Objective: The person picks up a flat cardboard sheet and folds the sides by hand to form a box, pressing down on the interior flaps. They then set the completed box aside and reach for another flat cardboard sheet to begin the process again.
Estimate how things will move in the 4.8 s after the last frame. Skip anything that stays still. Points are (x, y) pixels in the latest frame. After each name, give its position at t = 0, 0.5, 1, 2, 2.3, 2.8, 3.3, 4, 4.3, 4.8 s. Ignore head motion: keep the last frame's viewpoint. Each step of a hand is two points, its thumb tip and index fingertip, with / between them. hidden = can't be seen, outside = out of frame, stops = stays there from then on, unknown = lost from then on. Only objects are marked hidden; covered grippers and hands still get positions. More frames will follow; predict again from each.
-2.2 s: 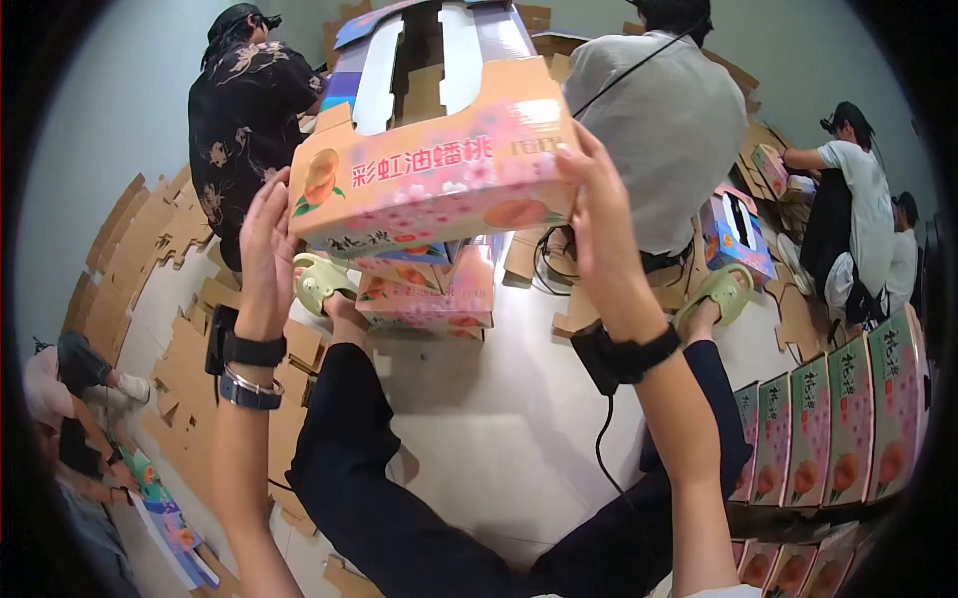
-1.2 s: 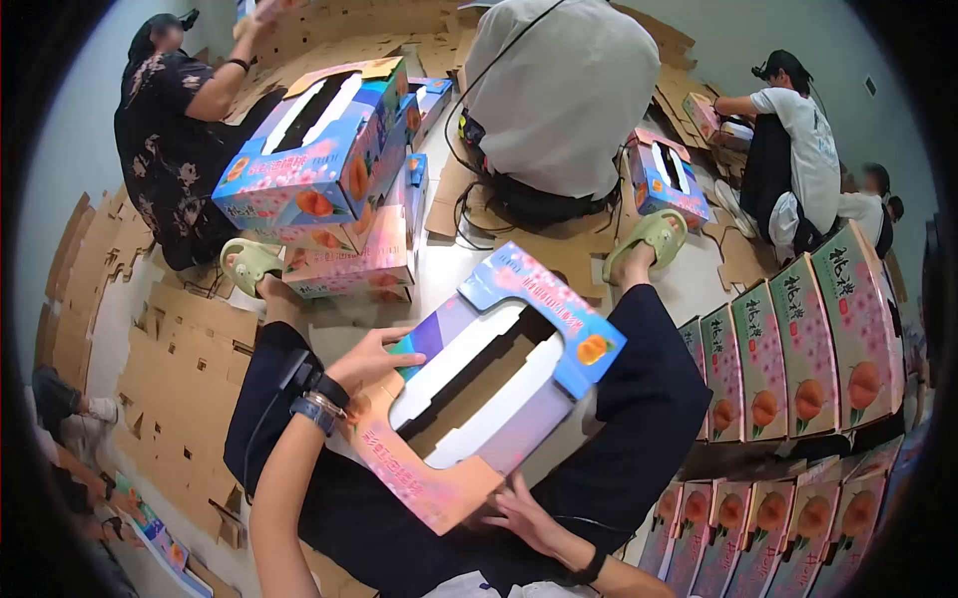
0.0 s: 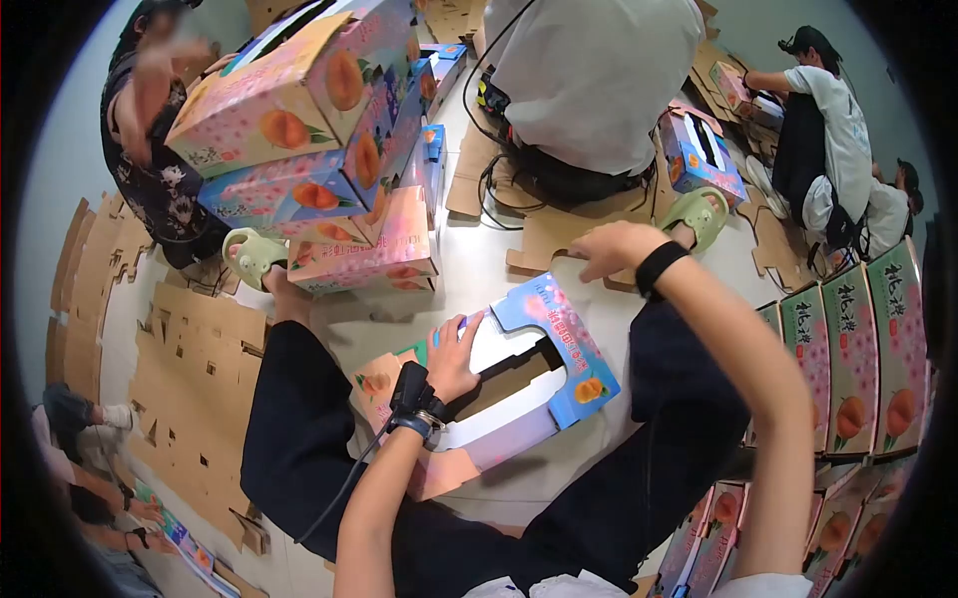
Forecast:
colorful peach-print cardboard box: (491, 386) (501, 387) (513, 406) (518, 409) (515, 410) (519, 407) (506, 410) (506, 403) (506, 403) (513, 400)
left hand: (473, 371)/(478, 315) (496, 372)/(510, 315) (514, 386)/(529, 333) (514, 389)/(528, 336) (515, 390)/(530, 336) (514, 390)/(527, 336) (500, 393)/(471, 341) (446, 393)/(400, 351) (447, 390)/(401, 349) (455, 387)/(415, 346)
right hand: (587, 279)/(578, 260) (520, 324)/(542, 316) (536, 340)/(539, 333) (541, 346)/(539, 340) (536, 341)/(538, 336) (536, 341)/(540, 337) (527, 339)/(518, 328) (465, 365)/(444, 345) (464, 356)/(446, 347) (476, 349)/(478, 345)

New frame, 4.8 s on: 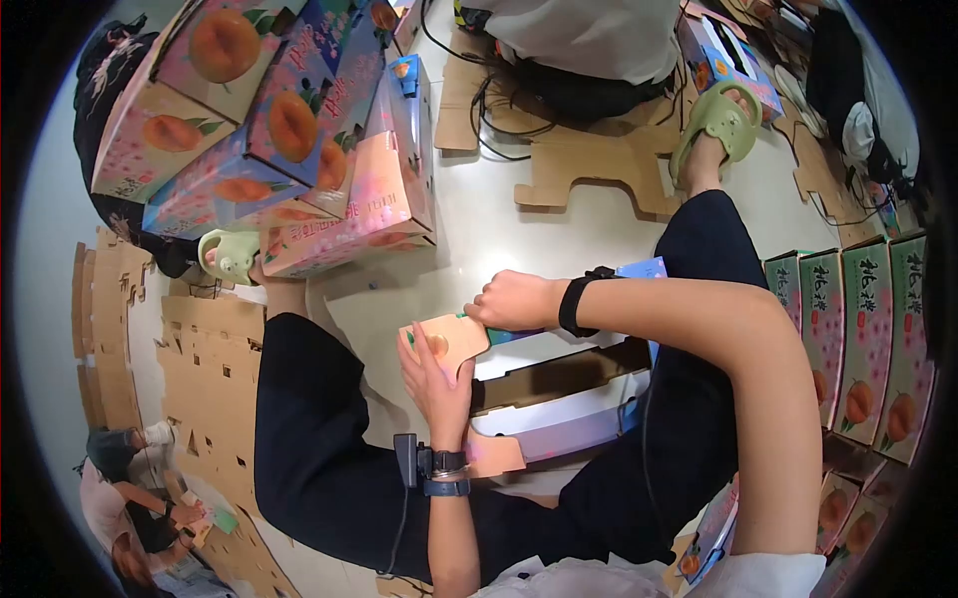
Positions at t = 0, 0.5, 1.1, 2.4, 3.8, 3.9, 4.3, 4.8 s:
colorful peach-print cardboard box: (539, 374) (540, 375) (542, 384) (541, 383) (539, 386) (539, 385) (502, 360) (483, 352)
left hand: (470, 364)/(416, 325) (467, 359)/(416, 321) (471, 363)/(424, 322) (467, 360)/(420, 323) (469, 358)/(419, 324) (467, 358)/(417, 323) (409, 364)/(354, 352) (536, 376)/(537, 355)
right hand: (489, 316)/(491, 310) (489, 317)/(491, 311) (493, 322)/(497, 315) (486, 320)/(492, 313) (476, 317)/(469, 306) (481, 320)/(475, 307) (509, 286)/(494, 267) (555, 395)/(545, 385)

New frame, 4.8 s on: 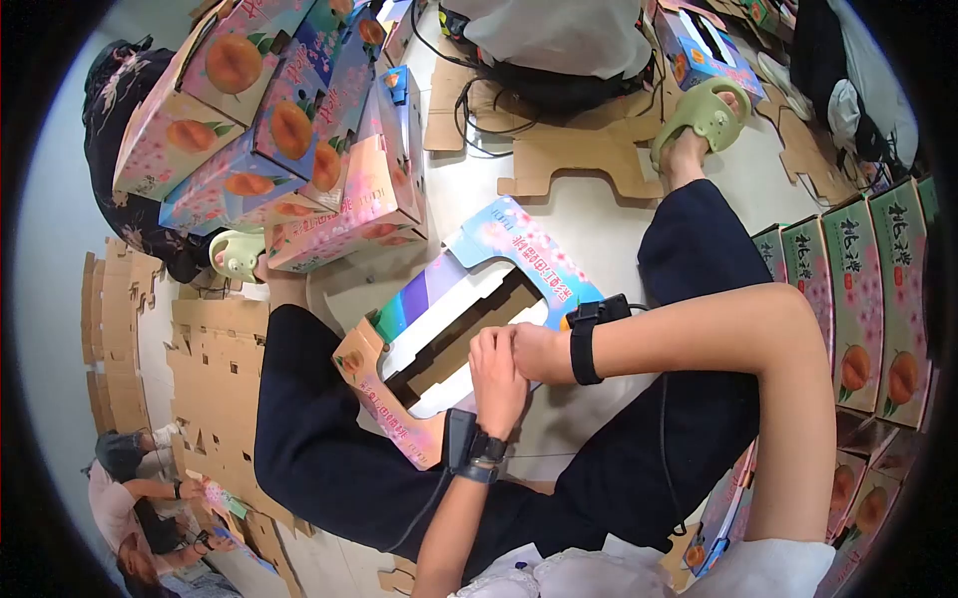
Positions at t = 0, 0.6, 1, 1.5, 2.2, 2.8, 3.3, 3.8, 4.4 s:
colorful peach-print cardboard box: (467, 332) (467, 334) (466, 336) (469, 337) (488, 335) (503, 326) (512, 323) (512, 319) (511, 314)
left hand: (517, 352)/(517, 332) (518, 344)/(503, 333) (515, 337)/(501, 339) (516, 340)/(501, 337) (547, 336)/(536, 334) (497, 372)/(487, 361) (507, 372)/(495, 377) stops
right hand: (539, 374)/(530, 366) (531, 376)/(526, 358) (551, 376)/(552, 363) (550, 376)/(553, 368) (612, 362)/(604, 339) (522, 438)/(522, 422) (502, 442)/(511, 417) stops

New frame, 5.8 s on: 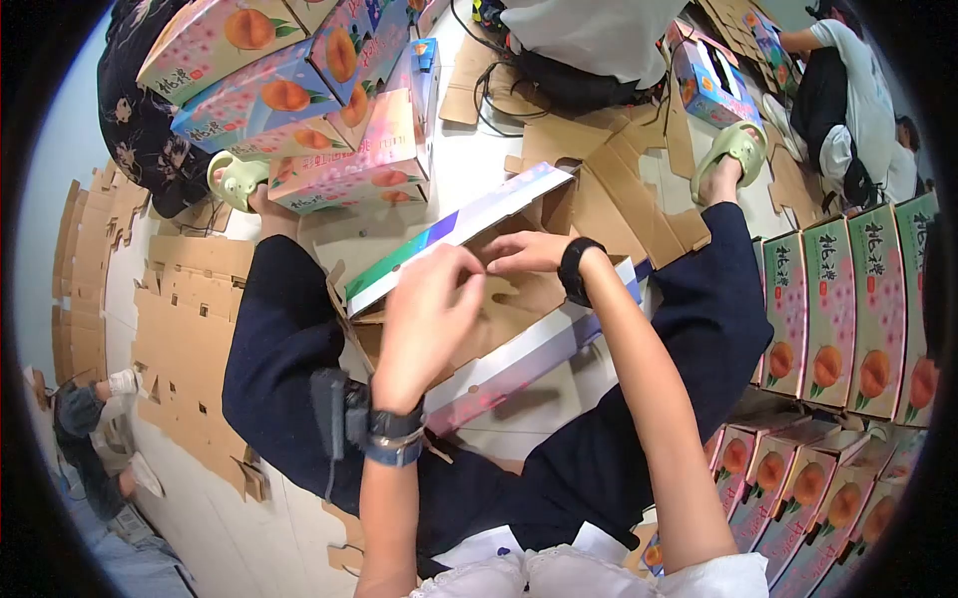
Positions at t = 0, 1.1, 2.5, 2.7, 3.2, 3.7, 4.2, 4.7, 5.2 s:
colorful peach-print cardboard box: (501, 306) (473, 290) (491, 291) (492, 289) (489, 299) (484, 300) (491, 297) (468, 350) (457, 404)
left hand: (482, 284)/(470, 258) (350, 287)/(339, 238) (381, 316)/(388, 278) (422, 317)/(415, 288) (452, 435)/(435, 429) (363, 386)/(324, 361) (372, 356)/(370, 342) (345, 500)/(336, 478) (372, 586)/(352, 553)
right hand: (492, 269)/(489, 253) (540, 148)/(549, 132) (542, 189)/(556, 181) (539, 235)/(548, 211) (553, 434)/(541, 410) (634, 202)/(645, 178) (629, 207)/(638, 197) (622, 210)/(630, 203) (617, 234)/(615, 227)

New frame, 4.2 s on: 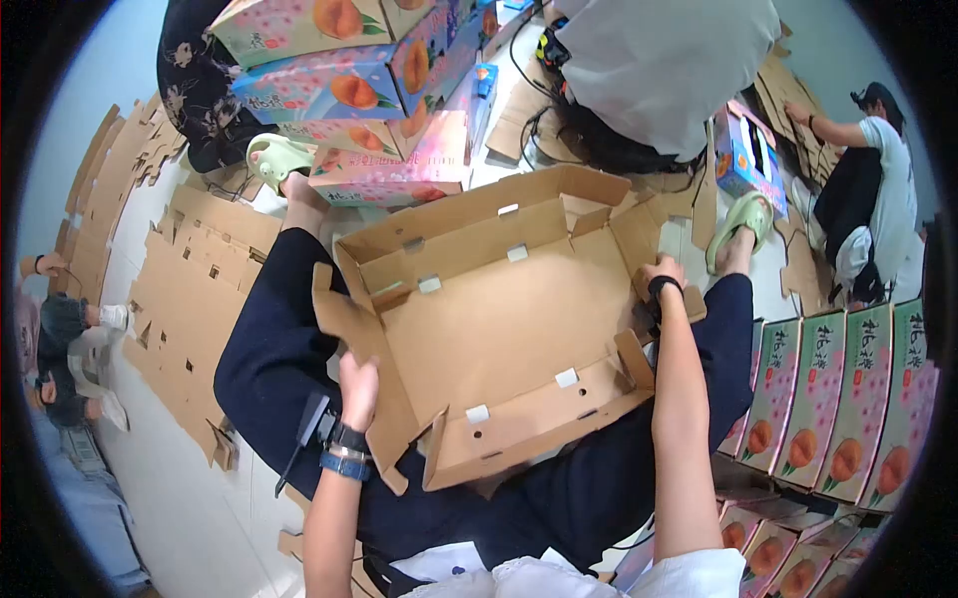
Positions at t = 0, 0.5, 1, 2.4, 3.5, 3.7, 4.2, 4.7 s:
colorful peach-print cardboard box: (501, 329) (472, 375) (452, 423) (91, 378) (182, 341) (196, 334) (190, 311) (177, 334)
left hand: (376, 360)/(377, 346) (328, 492)/(322, 468) (332, 578)/(318, 543) unknown
right hand: (647, 269)/(656, 261) (640, 271)/(648, 266) (631, 294)/(630, 287) (188, 386)/(215, 403) (223, 392)/(225, 387) (226, 388)/(228, 379) (229, 387)/(227, 381) (234, 394)/(227, 388)

